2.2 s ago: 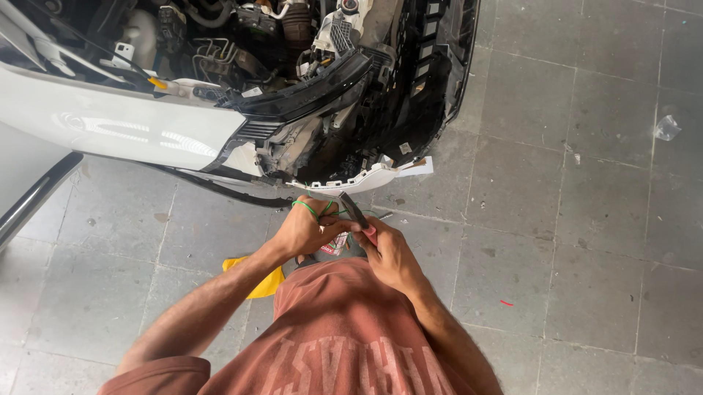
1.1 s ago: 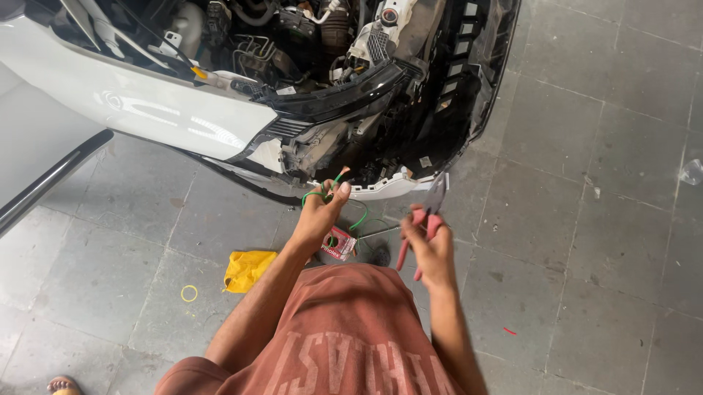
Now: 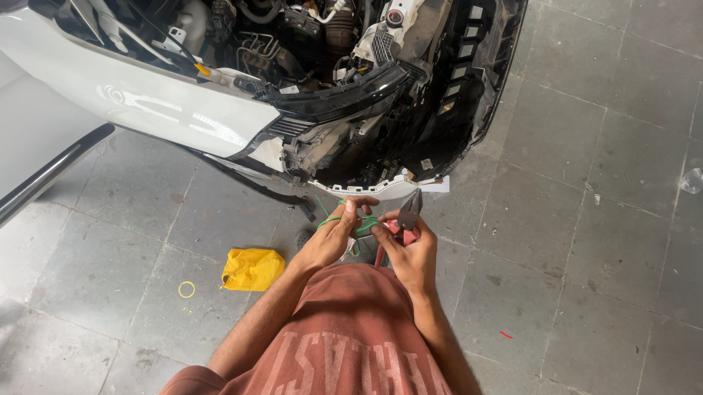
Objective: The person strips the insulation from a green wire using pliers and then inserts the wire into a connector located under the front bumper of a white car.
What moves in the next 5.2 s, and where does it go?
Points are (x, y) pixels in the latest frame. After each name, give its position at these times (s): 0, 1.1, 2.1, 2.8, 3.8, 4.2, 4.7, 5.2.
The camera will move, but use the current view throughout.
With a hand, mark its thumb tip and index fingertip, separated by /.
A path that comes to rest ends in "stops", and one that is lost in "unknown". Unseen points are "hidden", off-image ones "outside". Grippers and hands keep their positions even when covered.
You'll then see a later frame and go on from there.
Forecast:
pliers with red handles: (402, 227) (414, 227) (509, 208) (674, 268) (408, 253) (398, 238) stops
green wire: (349, 221) (352, 221) (390, 222) (443, 242) (366, 232) (366, 227) (381, 224) (361, 213)
left hand: (350, 202)/(375, 205) (373, 216)/(377, 213) (333, 254)/(332, 265) (251, 246)/(252, 254) (364, 233)/(371, 223) (365, 242)/(364, 250) (356, 233)/(364, 222) (366, 219)/(376, 221)
right hand: (375, 227)/(382, 218) (394, 221)/(398, 210) (483, 193)/(489, 195) (672, 247)/(672, 262) (380, 254)/(388, 250) (366, 240)/(373, 235) (369, 239)/(374, 237) (380, 236)/(388, 229)

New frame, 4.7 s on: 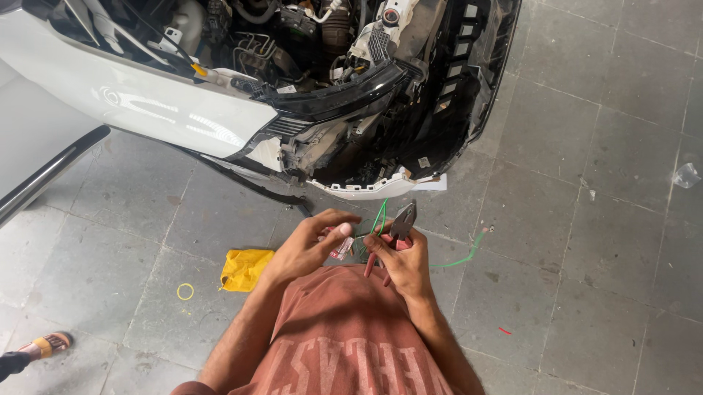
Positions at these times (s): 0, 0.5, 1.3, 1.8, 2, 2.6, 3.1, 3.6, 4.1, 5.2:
pliers with red handles: (397, 236) (396, 235) (396, 250) (392, 238) (390, 236) (389, 235) (392, 234) (416, 224) (386, 224) (380, 221)
green wire: (380, 223) (360, 212) (357, 211) (360, 212) (367, 216) (368, 219) (366, 222) (363, 246) (319, 183) (338, 206)
left hand: (355, 232)/(363, 222) (365, 218)/(375, 220) (359, 219)/(365, 209) (359, 220)/(366, 211) (363, 225)/(369, 218) (366, 230)/(373, 223) (368, 227)/(365, 231) (347, 279)/(333, 302) (339, 174)/(351, 170) (374, 221)/(347, 227)
right hand: (368, 239)/(373, 236) (379, 235)/(387, 228) (384, 261)/(376, 248) (382, 249)/(377, 235) (379, 246)/(373, 236) (376, 244)/(378, 239) (382, 244)/(382, 238) (402, 229)/(400, 225) (375, 234)/(374, 230) (377, 231)/(377, 222)

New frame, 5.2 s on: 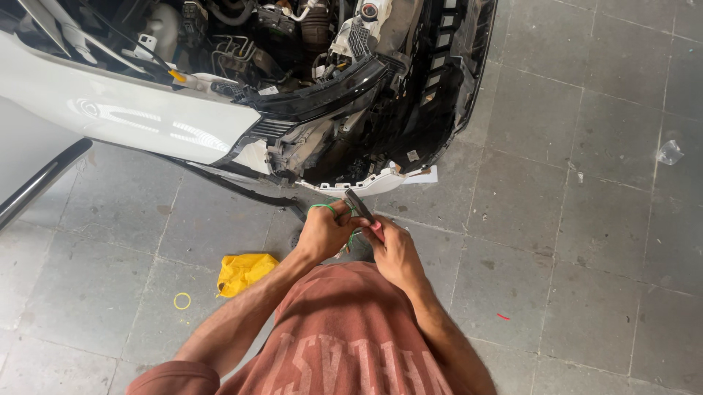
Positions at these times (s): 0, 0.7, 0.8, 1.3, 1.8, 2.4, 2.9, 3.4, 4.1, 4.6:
pliers with red handles: (369, 218) (377, 209) (378, 211) (355, 230) (398, 222) (384, 227) (384, 225) (379, 231) (374, 215) (366, 226)
green wire: (325, 206) (334, 201) (336, 202) (333, 239) (297, 237) (322, 221) (327, 222) (320, 225) (315, 219) (330, 239)
left hand: (363, 219)/(336, 227) (372, 209)/(344, 221) (374, 214)/(343, 224) (357, 260)/(344, 265) (268, 187)/(287, 208) (348, 200)/(356, 215) (375, 230)/(337, 237) (365, 242)/(335, 243) (362, 210)/(328, 220) (342, 245)/(333, 277)
right hand: (366, 229)/(366, 220) (372, 216)/(375, 211) (374, 217)/(375, 213) (366, 233)/(361, 216) (392, 225)/(392, 210) (382, 234)/(384, 215) (384, 233)/(381, 212) (374, 236)/(374, 220) (369, 223)/(370, 206) (364, 230)/(362, 210)

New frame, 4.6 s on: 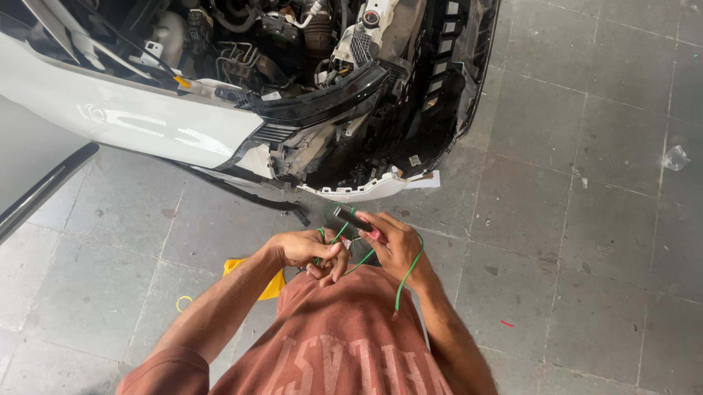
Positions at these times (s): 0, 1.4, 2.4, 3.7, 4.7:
pliers with red handles: (366, 228) (388, 230) (388, 226) (426, 214) (391, 218)
green wire: (330, 240) (323, 227) (319, 231) (265, 248) (330, 213)
left hand: (341, 247)/(332, 279) (378, 226)/(359, 219) (361, 226)/(355, 219) (168, 271)/(215, 292) (357, 205)/(362, 218)
right hand: (363, 232)/(361, 212) (376, 237)/(373, 230) (376, 234)/(373, 224) (418, 214)/(413, 220) (385, 226)/(386, 218)

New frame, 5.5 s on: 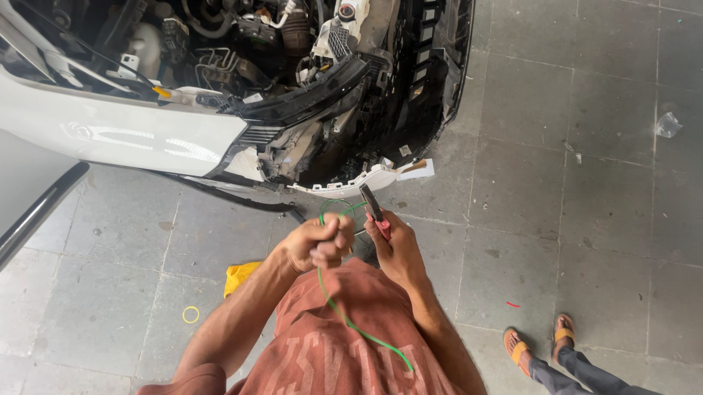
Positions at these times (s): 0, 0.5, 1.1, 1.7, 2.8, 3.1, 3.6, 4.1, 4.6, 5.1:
pliers with red handles: (378, 216) (369, 218) (371, 220) (382, 217) (382, 217) (382, 230) (376, 180) (376, 171) (412, 184) (432, 291)
green wire: (322, 225) (324, 219) (327, 234) (317, 222) (313, 221) (315, 231) (335, 191) (339, 177) (313, 179) (295, 234)
left hand: (331, 218)/(337, 242) (340, 216)/(358, 192) (354, 239)/(349, 254) (358, 223)/(335, 228) (358, 218)/(339, 230) (363, 228)/(330, 234) (367, 158)/(350, 186) (372, 144)/(354, 166) (343, 159)/(326, 181) (324, 221)/(320, 225)
right hand: (366, 221)/(369, 218) (360, 227)/(361, 224) (363, 226)/(363, 216) (373, 223)/(372, 216) (368, 224)/(369, 221) (359, 238)/(366, 238) (363, 183)/(360, 182) (361, 166)/(366, 168) (402, 172)/(400, 170) (421, 281)/(421, 280)

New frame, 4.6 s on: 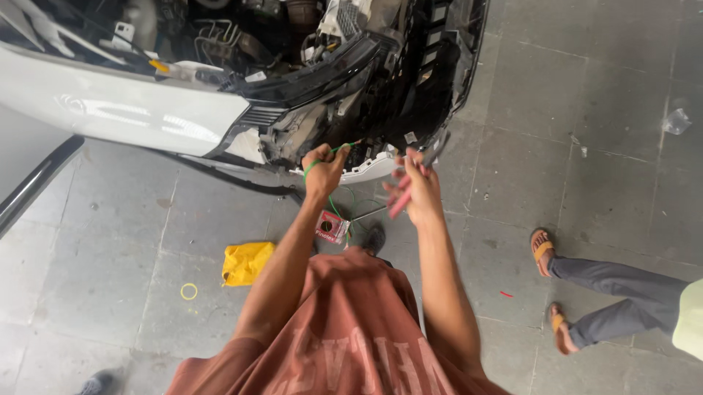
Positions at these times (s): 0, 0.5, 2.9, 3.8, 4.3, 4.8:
pliers with red handles: (417, 173) (430, 281) (370, 272) (463, 277) (457, 252) (413, 263)
green wire: (315, 165) (295, 219) hidden (366, 247) (362, 242) (348, 248)
green wire: hidden hidden hidden (436, 258) (420, 240) (414, 239)
left hand: (347, 145)/(329, 167) (325, 208)/(320, 212) (337, 210)/(335, 213) (400, 255)/(396, 253) (409, 249)/(411, 243) (403, 248)/(405, 241)
right hand: (407, 161)/(406, 158) (420, 271)/(419, 270) (360, 269)/(362, 269) (443, 270)/(452, 263) (442, 254)/(440, 236) (400, 267)/(397, 258)

